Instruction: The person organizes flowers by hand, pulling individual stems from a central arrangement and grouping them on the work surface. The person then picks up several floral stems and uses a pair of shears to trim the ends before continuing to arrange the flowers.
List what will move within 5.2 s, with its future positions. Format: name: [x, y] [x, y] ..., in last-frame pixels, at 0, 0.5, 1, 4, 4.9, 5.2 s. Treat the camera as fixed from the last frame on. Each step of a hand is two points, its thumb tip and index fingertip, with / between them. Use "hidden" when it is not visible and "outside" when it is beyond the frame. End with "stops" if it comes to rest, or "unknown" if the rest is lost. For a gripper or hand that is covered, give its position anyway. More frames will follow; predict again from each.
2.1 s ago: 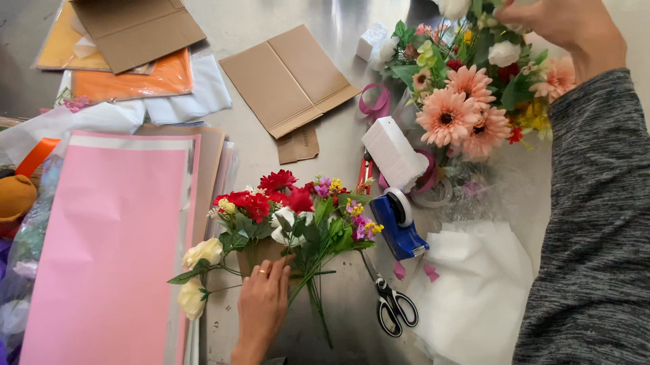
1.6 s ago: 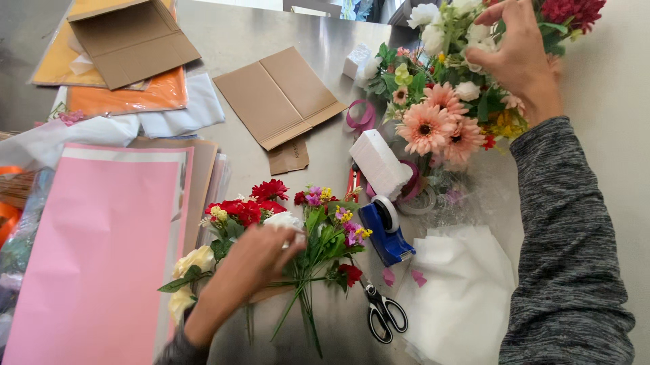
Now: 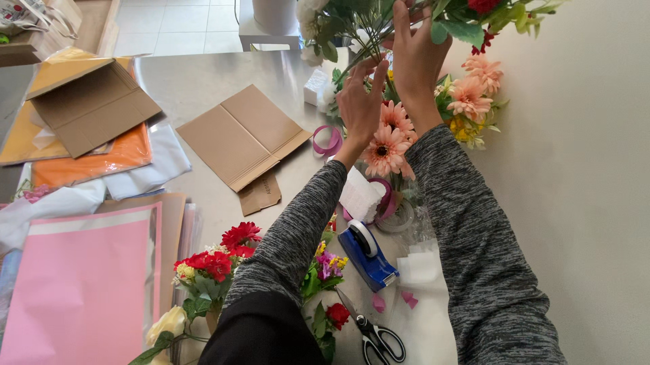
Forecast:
small white rose bunch: [335, 25] [248, 42] [200, 224] [280, 340] stops
mixed bouquet with dark red flowers: [472, 15] [405, 32] [378, 72] [388, 110] stops
white and pink flower bouquet: [334, 91] [334, 91] [334, 91] [284, 82] [381, 80] [315, 96]
left hand: [386, 69]/[383, 66] [294, 56]/[303, 54] [236, 303]/[243, 303] outside outside outside
right hand: [399, 15]/[403, 13] [435, 3]/outside [386, 110]/[385, 91] [294, 50]/[284, 44] [366, 88]/[363, 87] [325, 126]/[336, 117]

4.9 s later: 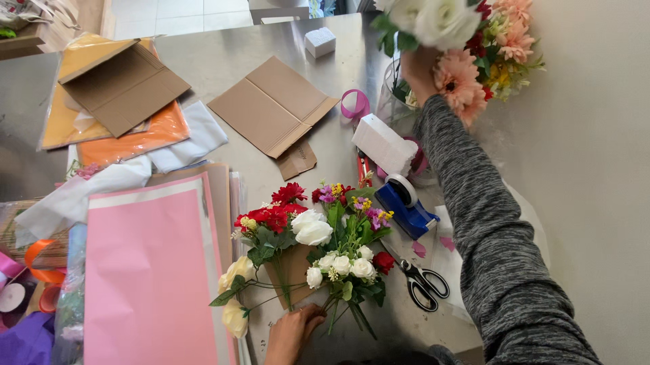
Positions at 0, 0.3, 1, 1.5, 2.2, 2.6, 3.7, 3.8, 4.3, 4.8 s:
small white rose bunch: [343, 276] [343, 276] [343, 276] [328, 284] [210, 301] outside [331, 248] [330, 247] [325, 270] outside
single red rose stem: [382, 264] [382, 264] [382, 264] [382, 264] [382, 264] [382, 264] [382, 264] [364, 265] [257, 274] [60, 290]
purple and yellow flower bunch: [352, 216] [352, 216] [352, 216] [352, 216] [356, 218] [351, 206] [368, 211] [369, 211] [403, 210] [269, 226]
large white rose bunch: [313, 229] [313, 229] [313, 229] [313, 229] [313, 229] [313, 229] [322, 206] [322, 208] [348, 170] [231, 240]
white and pink flower bouquet: [427, 22] [359, 45] [380, 48] hidden hidden hidden hidden hidden hidden hidden
left hand: [322, 321]/[322, 321] [322, 322]/[321, 322] [322, 321]/[321, 322] [326, 343]/[333, 339] [247, 352]/[258, 344] outside [344, 314]/[334, 308] [347, 318]/[338, 315] [332, 343]/[330, 336] outside
right hand: [409, 33]/[406, 32] [369, 75]/[377, 67] [377, 99]/[397, 89] [404, 161]/[396, 149] [346, 299]/[352, 306] [349, 280]/[347, 278] [341, 300]/[344, 295] [340, 301]/[344, 294] [368, 280]/[374, 264] [331, 273]/[326, 257]

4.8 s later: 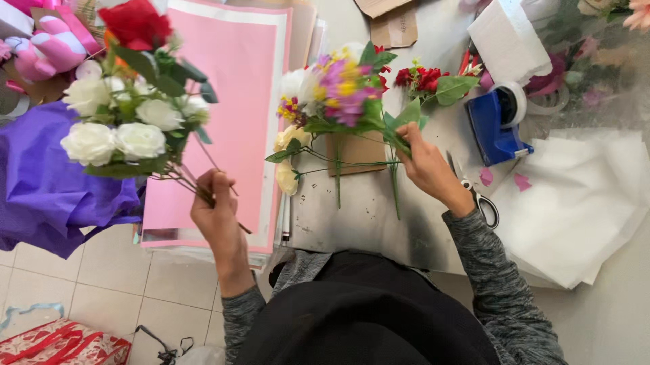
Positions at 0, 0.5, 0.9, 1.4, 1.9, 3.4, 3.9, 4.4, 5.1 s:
small white rose bunch: [132, 132] [216, 142] [213, 143] [191, 133] [259, 89] [297, 138] stops
single red rose stem: [152, 51] [244, 106] [252, 117] stops
purple and yellow flower bunch: [340, 96] [304, 194] [323, 149] [287, 116] [424, 45] [411, 79] [410, 121] [461, 124] [461, 124]
large white rose bunch: [305, 89] [301, 125] [389, 73] [313, 77] [497, 31] [490, 55] [494, 51] [495, 47] [569, 48]
cream yellow rose stem: [289, 157] [293, 126] [297, 93] [393, 50] [496, 4] [473, 36] [450, 40] [450, 40] [508, 25]
red flower bunch with yellow bud: [343, 89] [343, 89] [368, 81] [408, 70] [459, 55] [495, 69] [551, 35] stops
left hand: [227, 179]/[227, 181] [254, 185]/[253, 186] [232, 190]/[239, 189] [228, 183]/[234, 181] [284, 158]/[296, 151] [322, 183]/[313, 175] [324, 170]/[322, 161] [354, 183]/[358, 174] [360, 193]/[363, 186]
right hand: [398, 157]/[400, 139] [370, 186]/[367, 172] [344, 175]/[361, 178] [334, 154]/[351, 141] [447, 103]/[452, 102] [442, 138]/[451, 136] [410, 179]/[416, 181] [451, 137]/[460, 140] [495, 131]/[507, 133]

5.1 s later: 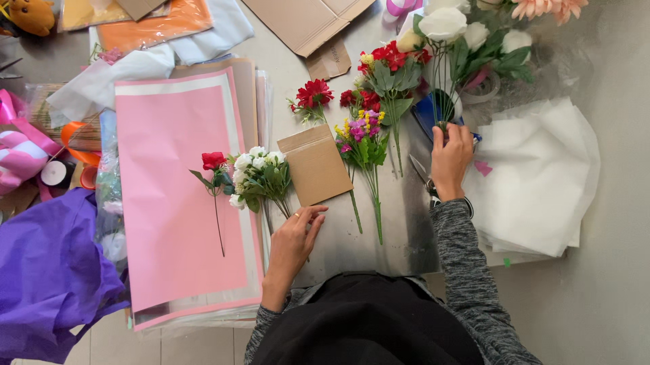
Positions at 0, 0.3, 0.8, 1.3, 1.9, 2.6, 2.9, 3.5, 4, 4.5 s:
large white rose bunch: [469, 49] [508, 83] stops
cream yellow rose stem: [416, 39] [432, 41] stops
branched red dahlia spray: [337, 107] [337, 107] [333, 109] [385, 86] [367, 108] [367, 145] [301, 114] [263, 122] [248, 121] [242, 119]
black and white scissors: [433, 188] [433, 188] [433, 188] [433, 188] [433, 188] [433, 188] [447, 193] [426, 205] stops
white tissue sheets: [534, 177] [534, 177] [534, 177] [534, 177] [534, 177] [534, 177] [534, 177] [534, 177] [557, 158] [597, 158]
left hand: [324, 223]/[326, 215] [323, 225]/[325, 219] [330, 231]/[332, 224] [344, 201]/[351, 185] [348, 222]/[351, 211] [340, 213]/[342, 211] [317, 208]/[315, 202] [263, 203]/[259, 206] [249, 206]/[245, 208] [242, 207]/[236, 207]
right hand: [434, 132]/[445, 131] [379, 165]/[380, 165] [352, 190]/[361, 183] [353, 195]/[353, 184] [355, 199]/[355, 188] [363, 200]/[363, 193] [445, 193]/[446, 189] [459, 174]/[486, 164] [590, 171]/[605, 160] [646, 177]/outside

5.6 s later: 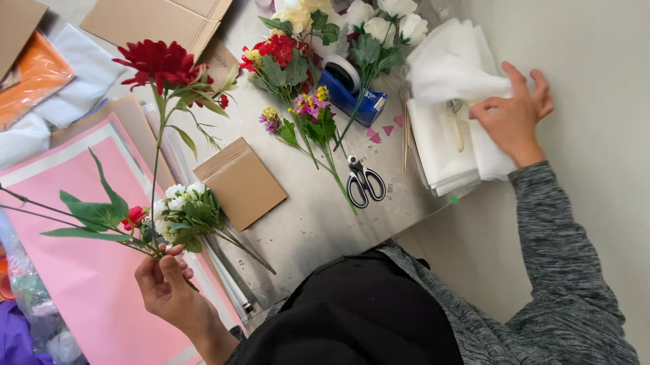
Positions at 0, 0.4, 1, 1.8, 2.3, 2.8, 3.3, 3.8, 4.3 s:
branched red dahlia spray: [122, 172] [92, 154] [134, 149] [168, 156] [179, 157] [150, 168] [58, 196] [51, 212] [84, 207]
cream-handled shears: [456, 120] [422, 76] [313, 192] [256, 219] [254, 224] [243, 233] [237, 247] [252, 255] [262, 267]
white tissue sheets: [462, 86] [439, 124] stops
left hand: [164, 261]/[162, 262] [178, 253]/[175, 248] [201, 237]/[203, 225] [219, 238]/[224, 231] [229, 237]/[231, 234] [207, 250]/[215, 249] [161, 283]/[164, 273] [178, 270]/[167, 261] [183, 263]/[177, 260]
right hand: [473, 111]/[474, 124] [456, 104]/[437, 101] [308, 216]/[297, 199] [259, 240]/[248, 208] [268, 236]/[248, 215] [248, 251]/[243, 234] [229, 271]/[227, 258] [249, 282]/[242, 258] [267, 290]/[252, 267]

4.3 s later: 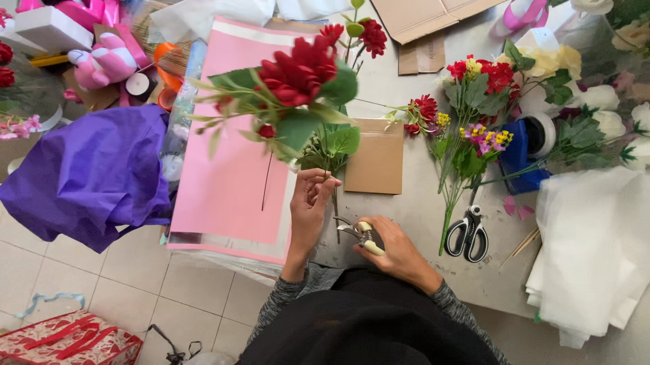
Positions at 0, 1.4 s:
branched red dahlia spray: [310, 91] [245, 82]
cream-handled shears: [362, 234] [402, 227]
left hand: [330, 184]/[326, 178] [294, 167]/[291, 162]
right hand: [355, 255]/[358, 228] [389, 243]/[411, 223]

